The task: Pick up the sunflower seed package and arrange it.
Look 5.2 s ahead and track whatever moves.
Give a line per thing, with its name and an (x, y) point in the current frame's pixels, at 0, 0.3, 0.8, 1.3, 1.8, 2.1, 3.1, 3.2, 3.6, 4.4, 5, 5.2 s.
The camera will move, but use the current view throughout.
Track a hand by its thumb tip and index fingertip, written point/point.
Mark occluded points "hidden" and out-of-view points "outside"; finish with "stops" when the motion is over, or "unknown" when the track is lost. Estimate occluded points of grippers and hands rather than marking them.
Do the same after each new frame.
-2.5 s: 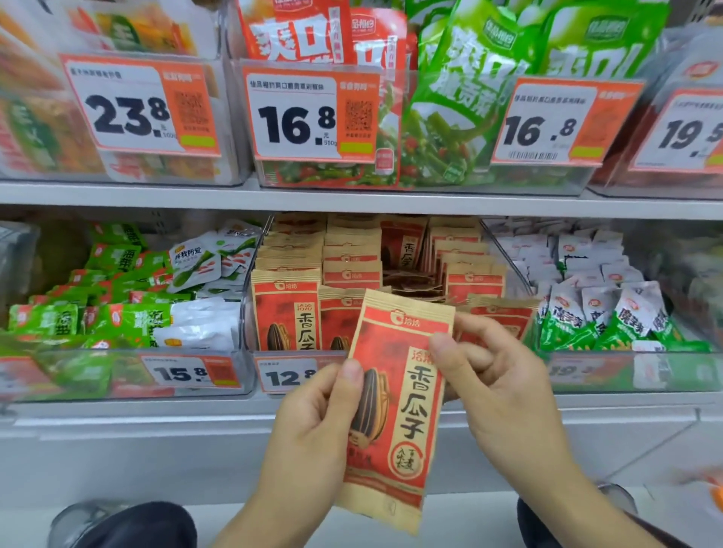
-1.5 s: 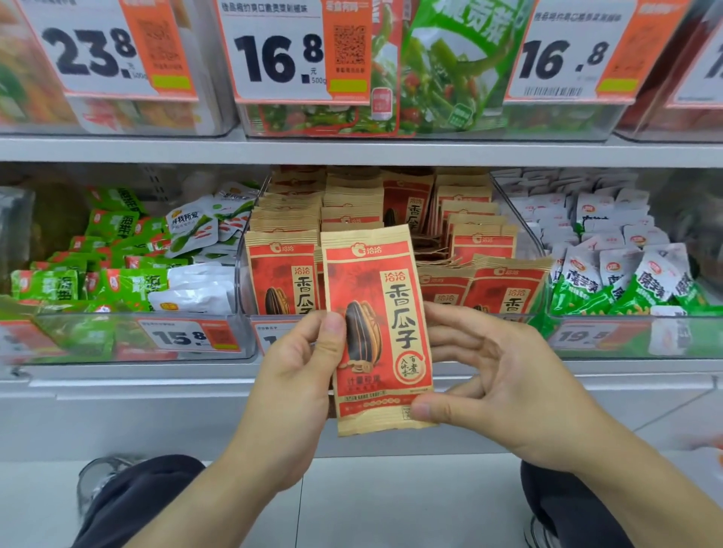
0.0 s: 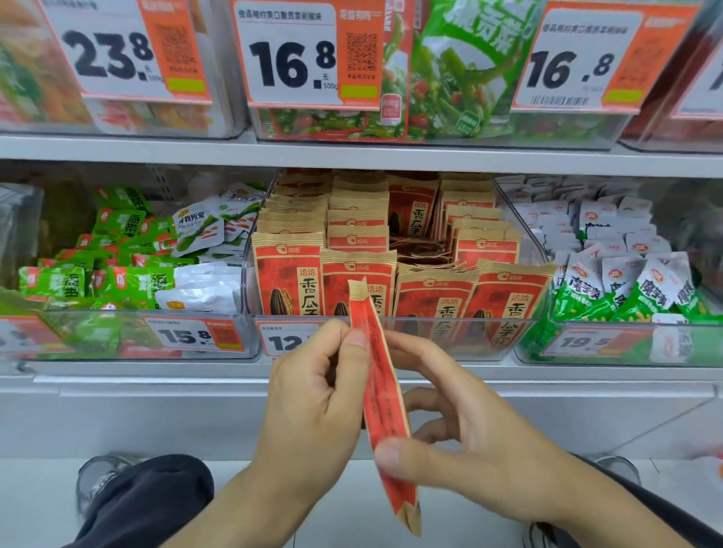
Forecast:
red and tan sunflower seed packet: (384, 404) (410, 337) (417, 281) (414, 293) (400, 301) (383, 338) (412, 418) (411, 420) (407, 427) (382, 309) (389, 303) (391, 299)
left hand: (364, 331)/(363, 370) (406, 367)/(390, 369) (414, 378)/(418, 385) (418, 381)/(412, 401) (428, 393)/(405, 361) (386, 329)/(378, 310) (434, 374)/(395, 309) (429, 367)/(408, 317) (388, 363)/(426, 356) (371, 345)/(365, 281) (370, 335)/(404, 296) (394, 340)/(416, 303)
right hand: (373, 454)/(367, 335) (408, 425)/(412, 306) (421, 393)/(429, 286) (426, 380)/(406, 300) (435, 347)/(425, 304) (423, 378)/(431, 311) (432, 340)/(397, 361) (431, 340)/(391, 356) (425, 354)/(395, 357) (399, 394)/(398, 331) (405, 385)/(413, 327) (415, 379)/(421, 324)

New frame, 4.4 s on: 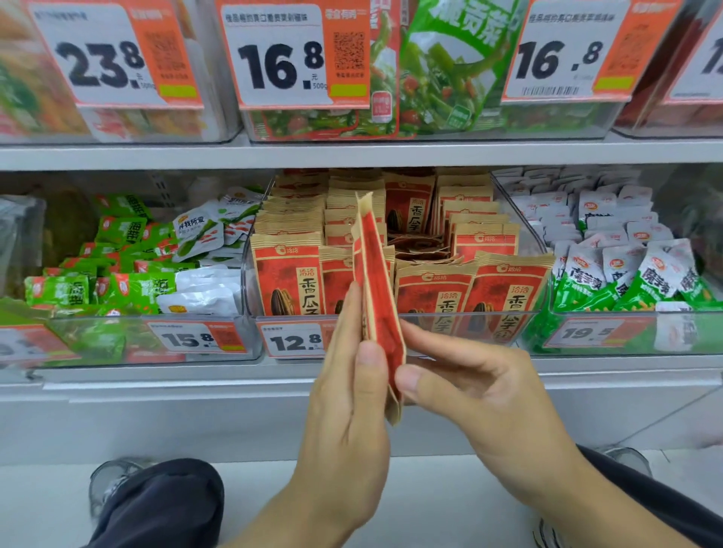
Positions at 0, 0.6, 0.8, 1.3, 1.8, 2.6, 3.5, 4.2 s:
red and tan sunflower seed packet: (378, 305) (386, 299) (387, 295) (371, 318) (412, 374) (404, 424) (430, 344) (422, 343)
left hand: (368, 341)/(362, 279) (368, 332)/(401, 292) (392, 336)/(413, 299) (369, 319)/(381, 303) (383, 332)/(370, 298) (383, 343)/(357, 293) (435, 431)/(404, 294) (418, 413)/(406, 299)
right hand: (397, 389)/(394, 326) (403, 380)/(410, 323) (413, 374)/(418, 319) (404, 383)/(418, 311) (434, 340)/(420, 338) (409, 349)/(390, 364) (457, 358)/(445, 314) (423, 383)/(420, 313)

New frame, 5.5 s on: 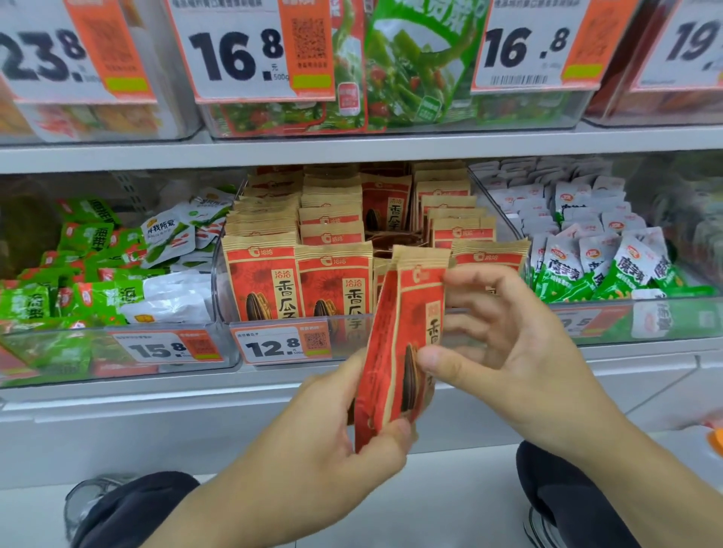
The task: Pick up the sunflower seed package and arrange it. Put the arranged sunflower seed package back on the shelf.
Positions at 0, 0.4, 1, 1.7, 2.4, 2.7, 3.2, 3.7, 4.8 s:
red and tan sunflower seed packet: (401, 348) (435, 359) (404, 228) (394, 208) (379, 209) (379, 210) (379, 196) stops
red and tan sunflower seed packet: hidden hidden hidden hidden hidden hidden (380, 226) (377, 218) (347, 395)
left hand: (408, 421)/(431, 371) (397, 390)/(401, 336) (342, 354)/(335, 285) (383, 283)/(369, 232) (366, 230)/(371, 227) (368, 232)/(371, 244) (369, 233)/(372, 245) (372, 236)/(369, 239) (331, 299)/(377, 317)
right hand: (429, 365)/(435, 283) (441, 375)/(445, 339) (439, 226)/(428, 195) (414, 200)/(409, 190) (386, 210)/(389, 207) (393, 210)/(392, 213) (404, 181)/(408, 151) (401, 197)/(409, 197) (409, 256)/(394, 271)

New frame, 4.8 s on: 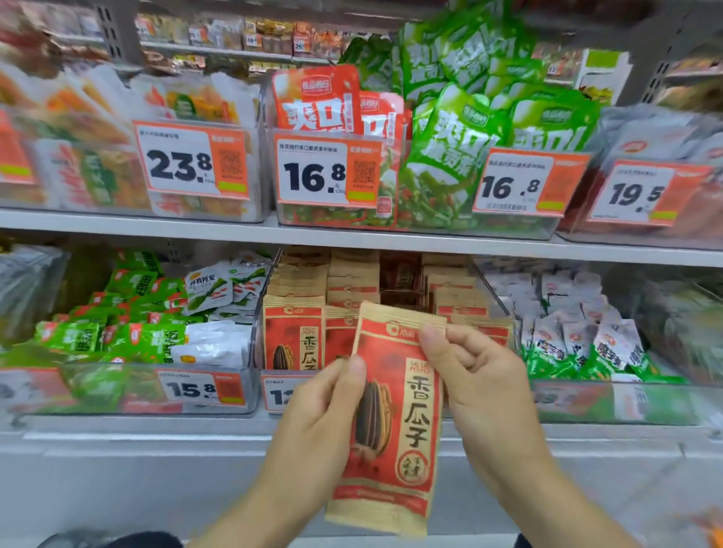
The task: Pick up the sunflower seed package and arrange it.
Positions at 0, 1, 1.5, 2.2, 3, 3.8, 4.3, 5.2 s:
red and tan sunflower seed packet: (391, 418) (350, 472) outside outside (398, 507) (367, 487) (367, 517) outside
left hand: (367, 356)/(397, 375) (318, 421)/(349, 440) (328, 487)/(369, 516) (374, 508)/outside (387, 521)/outside (362, 487)/(358, 529) (340, 484)/(354, 484) (376, 461)/(399, 472)
right hand: (425, 329)/(411, 339) (375, 480)/(365, 465) outside/(375, 518) (375, 493)/(372, 507) (388, 479)/(396, 481) (368, 533)/(362, 473) (396, 470)/(391, 474) (383, 481)/(375, 499)

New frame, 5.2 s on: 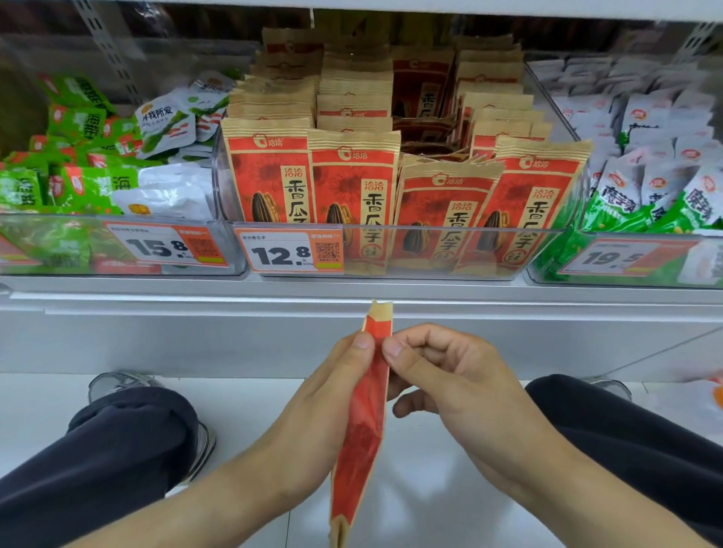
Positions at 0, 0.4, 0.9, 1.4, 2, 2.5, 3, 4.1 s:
red and tan sunflower seed packet: (361, 424) (332, 372) (336, 373) (370, 402) (388, 365) (398, 388) (379, 431) (412, 377)
left hand: (381, 325)/(409, 335) (293, 295)/(322, 318) (350, 297)/(364, 323) (345, 339)/(378, 358) (361, 344)/(351, 359) (359, 371)/(360, 376) (380, 355)/(356, 311) (419, 436)/(423, 329)
right hand: (388, 347)/(378, 363) (342, 426)/(335, 384) (341, 438)/(345, 363) (393, 348)/(398, 335) (417, 327)/(429, 316) (426, 323)/(415, 327) (396, 350)/(379, 377) (420, 342)/(414, 318)

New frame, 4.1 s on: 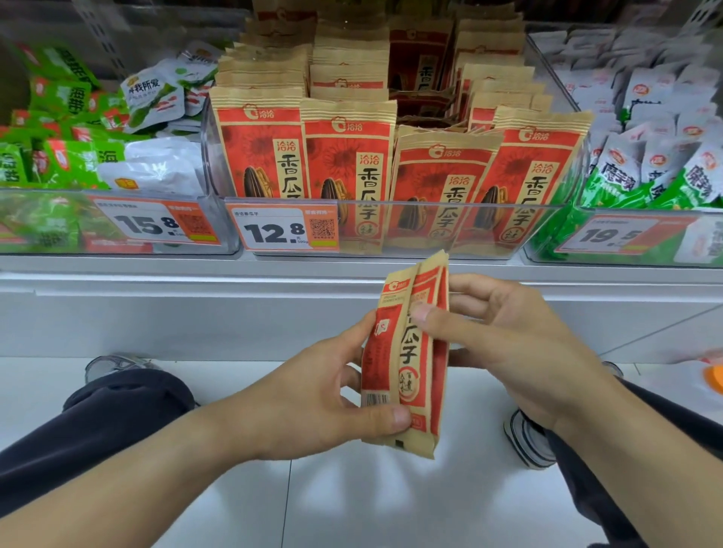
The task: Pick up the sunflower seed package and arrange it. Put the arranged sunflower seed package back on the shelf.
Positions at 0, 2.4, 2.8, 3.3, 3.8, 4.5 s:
red and tan sunflower seed packet: (407, 353) (479, 99) (456, 38) (437, 61) (423, 58) (428, 69)
left hand: (414, 409)/(418, 305) (366, 220)/(367, 117) (377, 203)/(379, 96) (387, 202)/(383, 101) (382, 209)/(378, 109) (385, 210)/(374, 121)
right hand: (415, 317)/(410, 295) (520, 111)/(542, 37) (478, 43)/(462, 34) (436, 56)/(468, 23) (418, 73)/(443, 67) (423, 37)/outside

